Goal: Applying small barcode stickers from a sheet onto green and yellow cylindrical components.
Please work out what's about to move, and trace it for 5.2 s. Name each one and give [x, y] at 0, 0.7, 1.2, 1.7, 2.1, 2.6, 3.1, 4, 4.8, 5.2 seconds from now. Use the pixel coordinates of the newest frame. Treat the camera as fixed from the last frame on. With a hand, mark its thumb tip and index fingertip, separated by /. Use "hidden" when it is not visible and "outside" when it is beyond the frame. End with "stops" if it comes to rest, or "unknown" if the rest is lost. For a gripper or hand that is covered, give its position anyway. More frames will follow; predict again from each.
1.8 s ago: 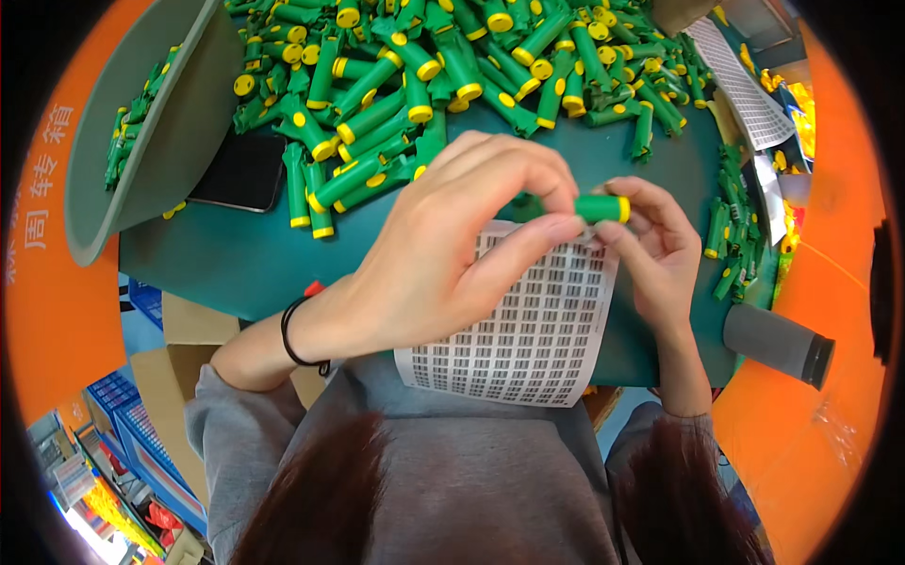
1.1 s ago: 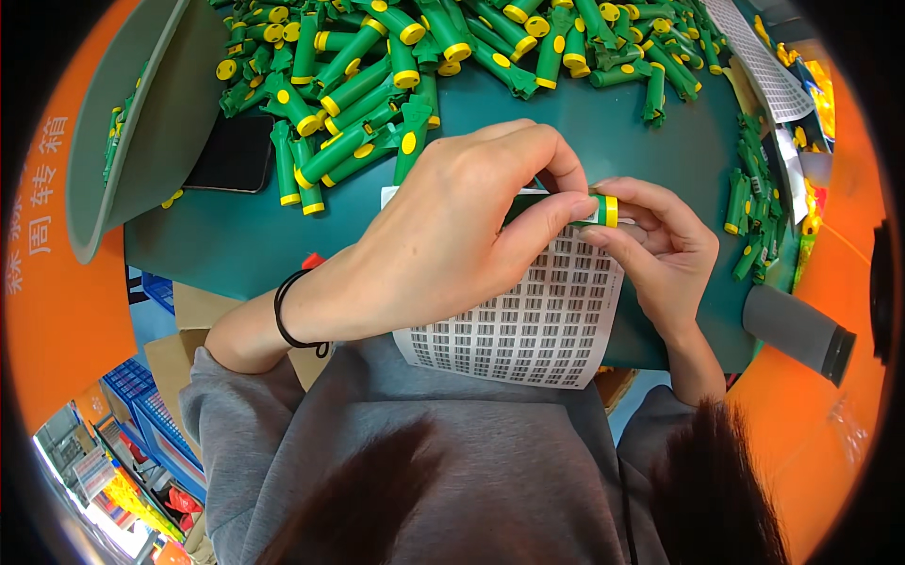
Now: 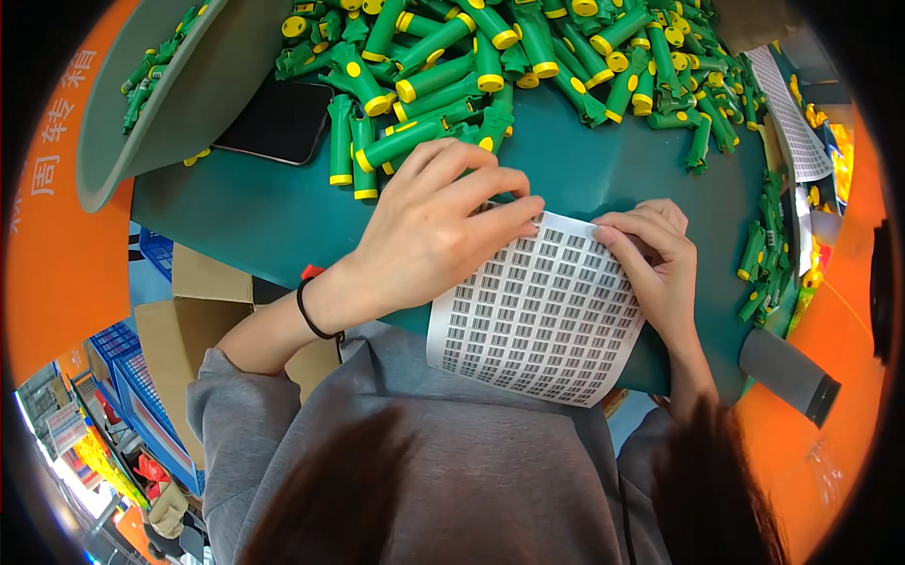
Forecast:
green tube with yellow cap: [699, 144] [699, 144] [699, 144] [699, 144] [699, 144] [613, 230] [602, 236] [603, 249] hidden hidden
left hand: [518, 236]/[530, 206] [501, 228]/[522, 205] [514, 217]/[526, 195] [505, 231]/[527, 215] [512, 247]/[530, 237] [605, 243]/[607, 136] [618, 246]/[619, 231] [635, 245]/[600, 264] [489, 231]/[496, 214] [489, 283]/[491, 273]
right hand: [603, 236]/[602, 229] [602, 237]/[601, 228] [604, 238]/[604, 229] [606, 240]/[605, 231] [728, 159]/[717, 125] [618, 253]/[628, 219] [625, 264]/[646, 221] [618, 279]/[649, 224] [595, 240]/[597, 233] [533, 194]/[499, 165]

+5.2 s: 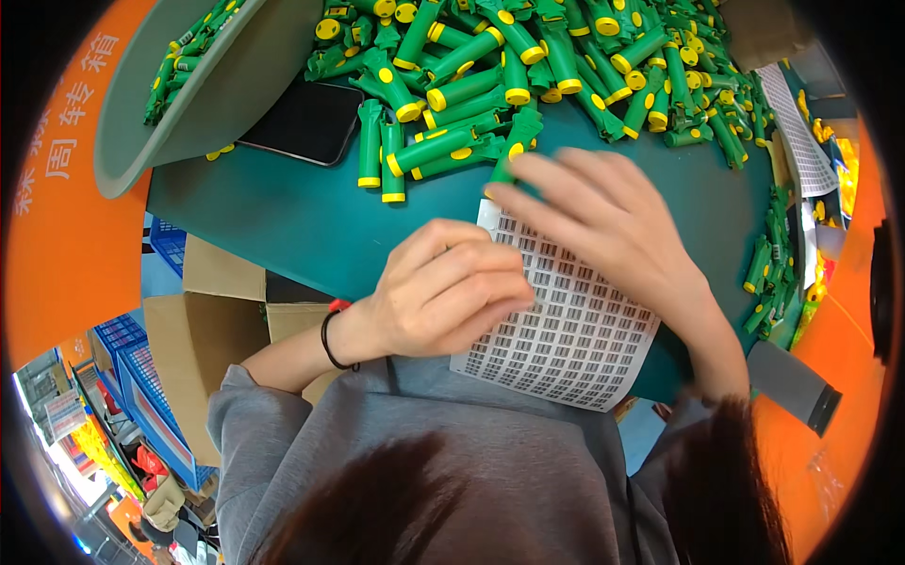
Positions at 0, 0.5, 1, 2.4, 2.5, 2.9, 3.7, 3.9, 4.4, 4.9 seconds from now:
green tube with yellow cap: [516, 150] [571, 209] [572, 227] [654, 158] [654, 158] [654, 158] hidden hidden hidden hidden
left hand: [514, 290]/[518, 280] [558, 217]/[555, 204] [580, 232]/[577, 216] [421, 122]/[449, 91] [495, 193]/[521, 165] [512, 198]/[541, 176] [398, 123]/[403, 80] [519, 230]/[530, 206] [513, 220]/[525, 201] [510, 220]/[539, 199]
right hand: [558, 207]/[528, 178] [596, 238]/[603, 185] [592, 259]/[601, 205] [580, 236]/[585, 223] [580, 237]/[585, 228] [719, 216]/[744, 202] [585, 233]/[589, 214] [583, 245]/[585, 236] [589, 236]/[590, 229] [591, 234]/[590, 227]

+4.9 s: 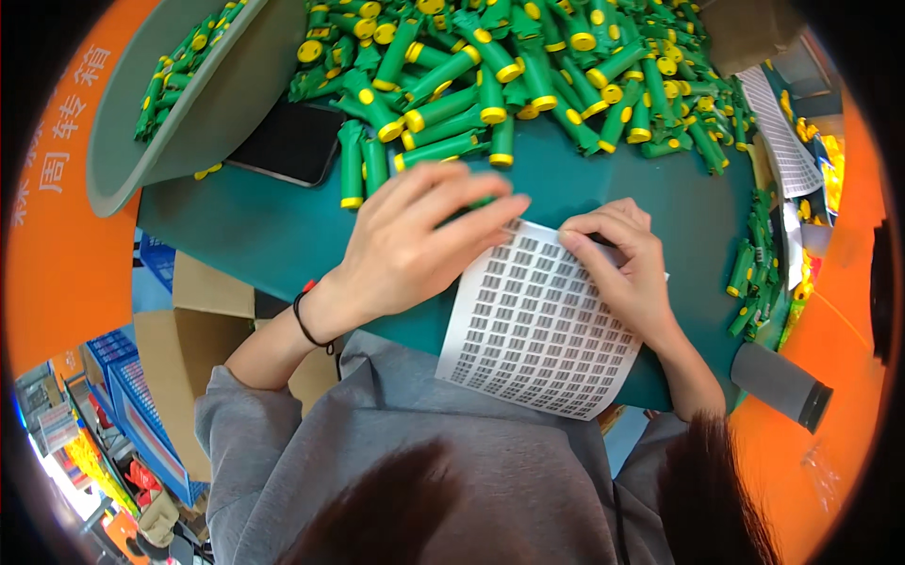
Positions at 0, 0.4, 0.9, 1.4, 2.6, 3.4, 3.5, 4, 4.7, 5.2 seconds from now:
green tube with yellow cap: [617, 120] [617, 120] [618, 123] [609, 240] [607, 265] [596, 268] [594, 268] [592, 267] hidden hidden
left hand: [485, 235]/[512, 214] [482, 242]/[505, 226] [492, 198]/[490, 182] [570, 266]/[573, 133] [607, 263]/[609, 253] [599, 268]/[602, 255] [601, 265]/[606, 245] [626, 246]/[617, 244] outside [486, 256]/[482, 208]
right hand: [567, 244]/[566, 237] [567, 244]/[568, 239] [639, 133]/[623, 110] [598, 263]/[617, 217] [610, 286]/[625, 239] [605, 290]/[621, 244] [604, 291]/[621, 246] [606, 288]/[633, 231] [637, 299]/[655, 248] [648, 297]/[659, 269]

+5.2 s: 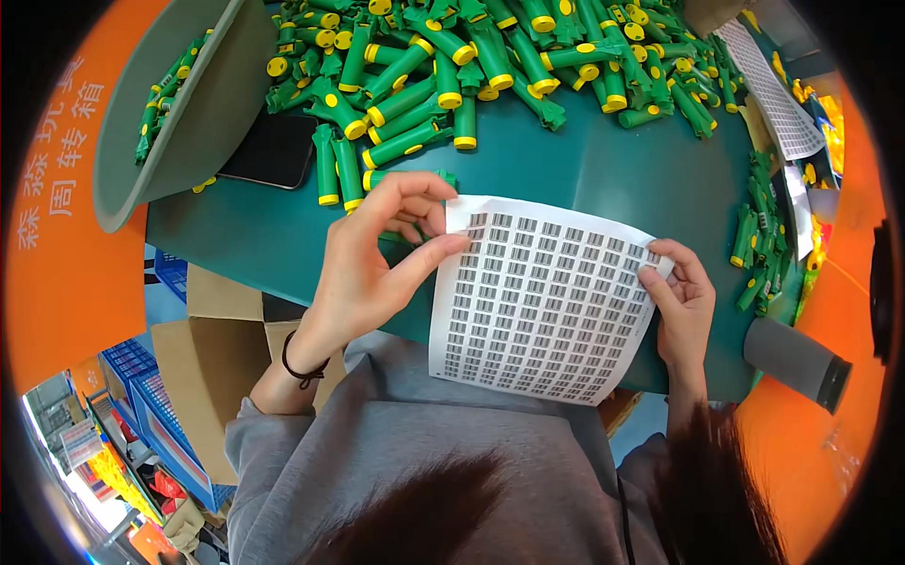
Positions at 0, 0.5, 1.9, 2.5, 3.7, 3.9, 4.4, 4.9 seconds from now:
barcode sticker sheet: [543, 301] [538, 298] [526, 320] [513, 290] [507, 287] stops
green tube with yellow cap: hidden hidden hidden hidden hidden hidden [648, 110] [589, 205]
left hand: [455, 240]/[446, 192] [451, 240]/[462, 178] [525, 267]/[532, 221] [579, 233]/[610, 205] [588, 227]/[607, 217] [571, 193]/[581, 178] [560, 186]/[540, 107] [573, 196]/[575, 177]
right hand: [641, 273]/[651, 242] [660, 274]/[672, 241] [597, 256]/[595, 246] [628, 238]/[602, 230] [639, 207]/[617, 199] [660, 86]/[672, 81] [661, 112]/[654, 81] [608, 236]/[621, 190]

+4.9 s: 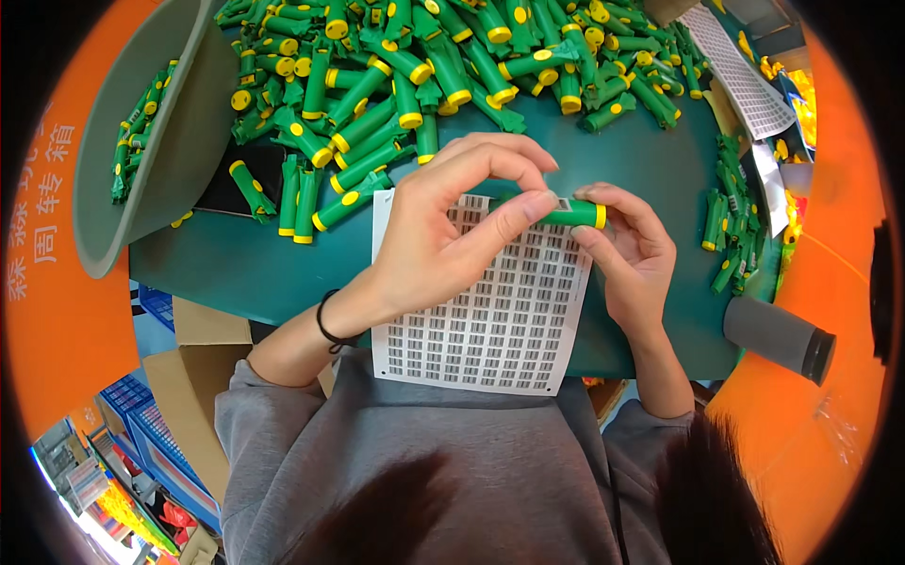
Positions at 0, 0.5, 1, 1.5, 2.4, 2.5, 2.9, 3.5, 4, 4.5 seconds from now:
green tube with yellow cap: [553, 212] [549, 219] [548, 220] [543, 229] hidden hidden hidden hidden hidden hidden
green tube with yellow cap: [493, 107] [493, 107] [493, 107] [493, 107] [493, 107] [493, 107] [493, 107] [549, 140] [552, 201] [562, 199]
left hand: [536, 207]/[536, 188] [557, 223]/[555, 211] [559, 225]/[554, 211] [570, 224]/[560, 230] [526, 233]/[550, 216] [522, 233]/[548, 217] [524, 216]/[540, 191] [487, 156]/[489, 134] [553, 202]/[554, 187] [553, 200]/[560, 187]
right hand: [575, 238]/[584, 192] [571, 250]/[586, 201] [572, 247]/[584, 201] [569, 258]/[585, 208] [589, 230]/[584, 229] [586, 230]/[582, 227] [527, 131]/[527, 103] [555, 162]/[544, 131] [582, 231]/[592, 180] [584, 230]/[593, 182]

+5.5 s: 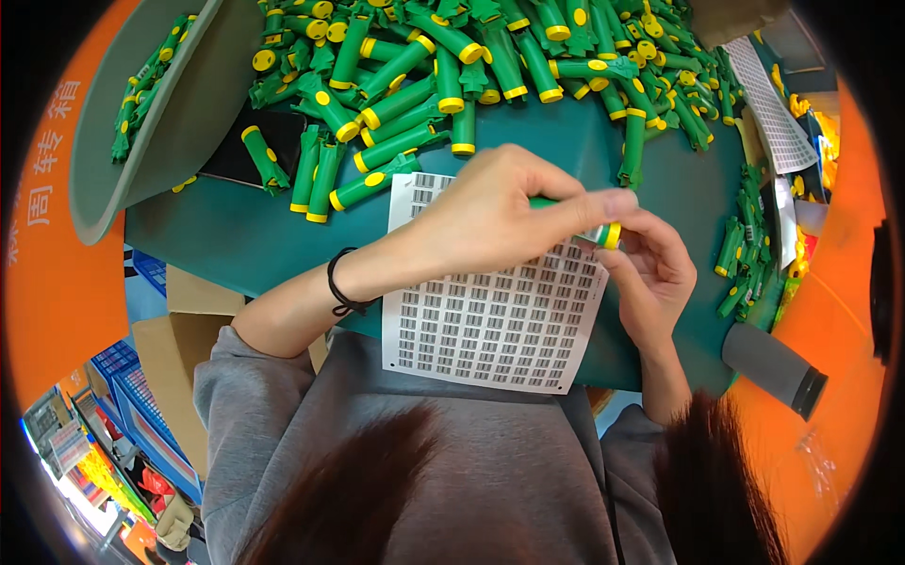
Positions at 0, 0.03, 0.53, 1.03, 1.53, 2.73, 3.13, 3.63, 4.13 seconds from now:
green tube with yellow cap: [571, 223] [568, 204] hidden hidden hidden hidden hidden hidden hidden
green tube with yellow cap: [632, 148] [632, 148] [632, 148] [632, 148] [582, 202] [590, 229] [578, 237] hidden hidden
left hand: [592, 194]/[576, 219] [578, 177]/[560, 201] [542, 208]/[565, 181] [550, 222]/[556, 209] [571, 217]/[569, 130] [599, 230]/[599, 216] [605, 226]/[592, 236] [413, 116]/[415, 65] [529, 223]/[536, 203]
right hand: [602, 254]/[616, 203] [604, 252]/[620, 199] [607, 226]/[603, 223] [633, 198]/[626, 180] [603, 215]/[601, 186] [608, 257]/[625, 213] [599, 270]/[614, 221] [596, 229]/[598, 222] [596, 227]/[595, 224]

